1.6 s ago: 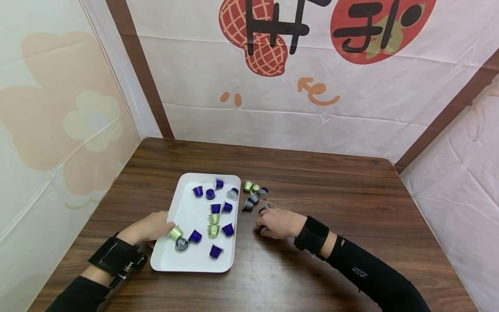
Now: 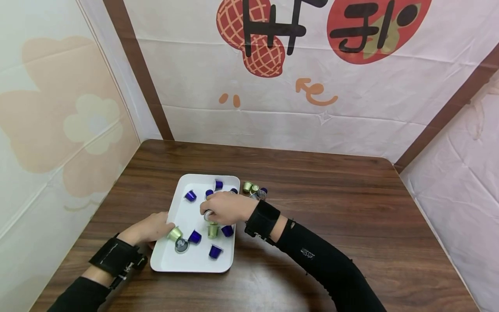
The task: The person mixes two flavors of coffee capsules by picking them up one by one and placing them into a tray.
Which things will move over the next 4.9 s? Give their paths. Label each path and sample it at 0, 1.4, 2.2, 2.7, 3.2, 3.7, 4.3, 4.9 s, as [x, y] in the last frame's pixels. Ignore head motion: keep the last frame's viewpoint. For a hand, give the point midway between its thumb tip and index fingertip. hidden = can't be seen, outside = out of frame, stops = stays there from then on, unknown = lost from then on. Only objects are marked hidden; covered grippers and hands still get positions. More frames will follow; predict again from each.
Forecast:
gray coffee capsule: [209, 215] [187, 225] stops
gray coffee capsule: [265, 208] [265, 208] [265, 208] [265, 208] [265, 209] [259, 208] [238, 205] [213, 210]
right hand: [196, 216] [181, 214] [247, 197] [253, 208] [254, 210] [247, 210] [227, 207] [201, 212]

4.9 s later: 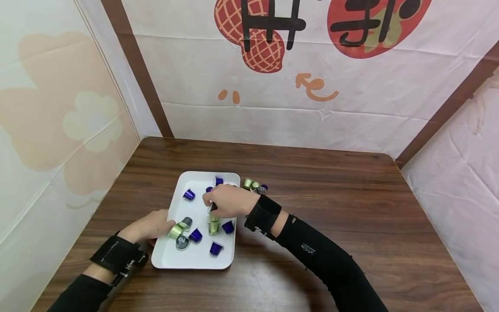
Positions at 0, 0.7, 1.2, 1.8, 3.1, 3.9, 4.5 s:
gray coffee capsule: [212, 207] [194, 213] [207, 216] stops
dark blue coffee capsule: [263, 188] [263, 188] [263, 188] hidden [264, 193] [259, 190] [237, 195]
right hand: [201, 210] [184, 215] [186, 211] [236, 187] [252, 194] [246, 191] [223, 199]

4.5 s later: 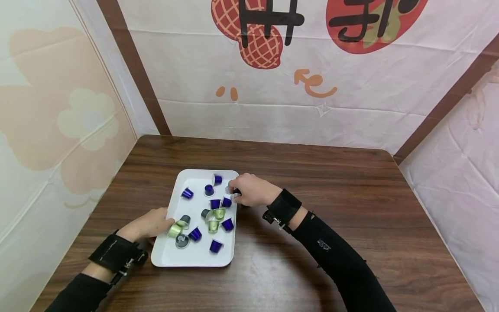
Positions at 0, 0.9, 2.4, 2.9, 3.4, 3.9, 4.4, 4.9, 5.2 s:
dark blue coffee capsule: [235, 193] [207, 211] [199, 221] stops
gray coffee capsule: [252, 193] [252, 193] hidden [255, 196] [256, 199] [255, 196] [242, 195] [221, 199] [210, 202]
right hand: [222, 197] [194, 213] [239, 191] [242, 198] [244, 201] [243, 200] [229, 198] [209, 202] [198, 206]

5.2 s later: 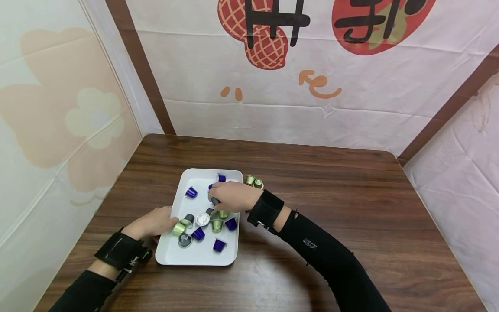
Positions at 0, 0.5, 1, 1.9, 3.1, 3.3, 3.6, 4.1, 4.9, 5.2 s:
gray coffee capsule: [214, 201] [206, 204] [203, 197] stops
gray coffee capsule: hidden hidden hidden [249, 196] [253, 194] [252, 191] [241, 196] [220, 199] [202, 200] [197, 209]
right hand: [202, 205] [195, 208] [199, 198] [237, 199] [240, 198] [238, 195] [229, 198] [210, 204] [192, 204] [188, 205]

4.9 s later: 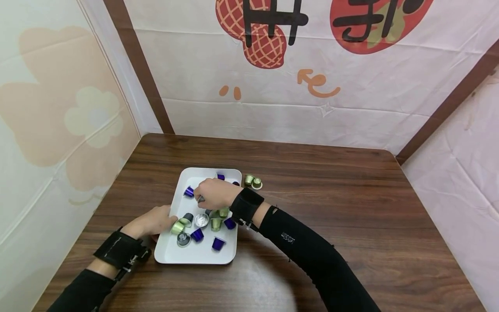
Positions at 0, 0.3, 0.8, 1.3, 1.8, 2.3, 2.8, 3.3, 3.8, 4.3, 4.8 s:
gray coffee capsule: [200, 199] [196, 208] [185, 201] stops
light green coffee capsule: [257, 183] [257, 183] [257, 183] [257, 183] [256, 185] [260, 185] [256, 182] [238, 180] [225, 185] [221, 192] [221, 192]
right hand: [190, 204] [186, 204] [216, 186] [243, 181] [242, 185] [247, 187] [243, 183] [226, 182] [212, 187] [229, 181] [241, 178]

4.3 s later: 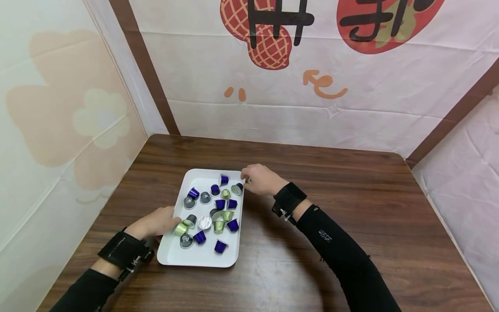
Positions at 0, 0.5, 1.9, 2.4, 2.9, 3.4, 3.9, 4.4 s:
light green coffee capsule: [248, 180] [248, 180] [257, 180] [255, 179] [232, 191] [207, 207] [202, 206] [198, 211]
right hand: [232, 182] [245, 180] [244, 182] [242, 182] [218, 195] [196, 212] [192, 210] [194, 205]

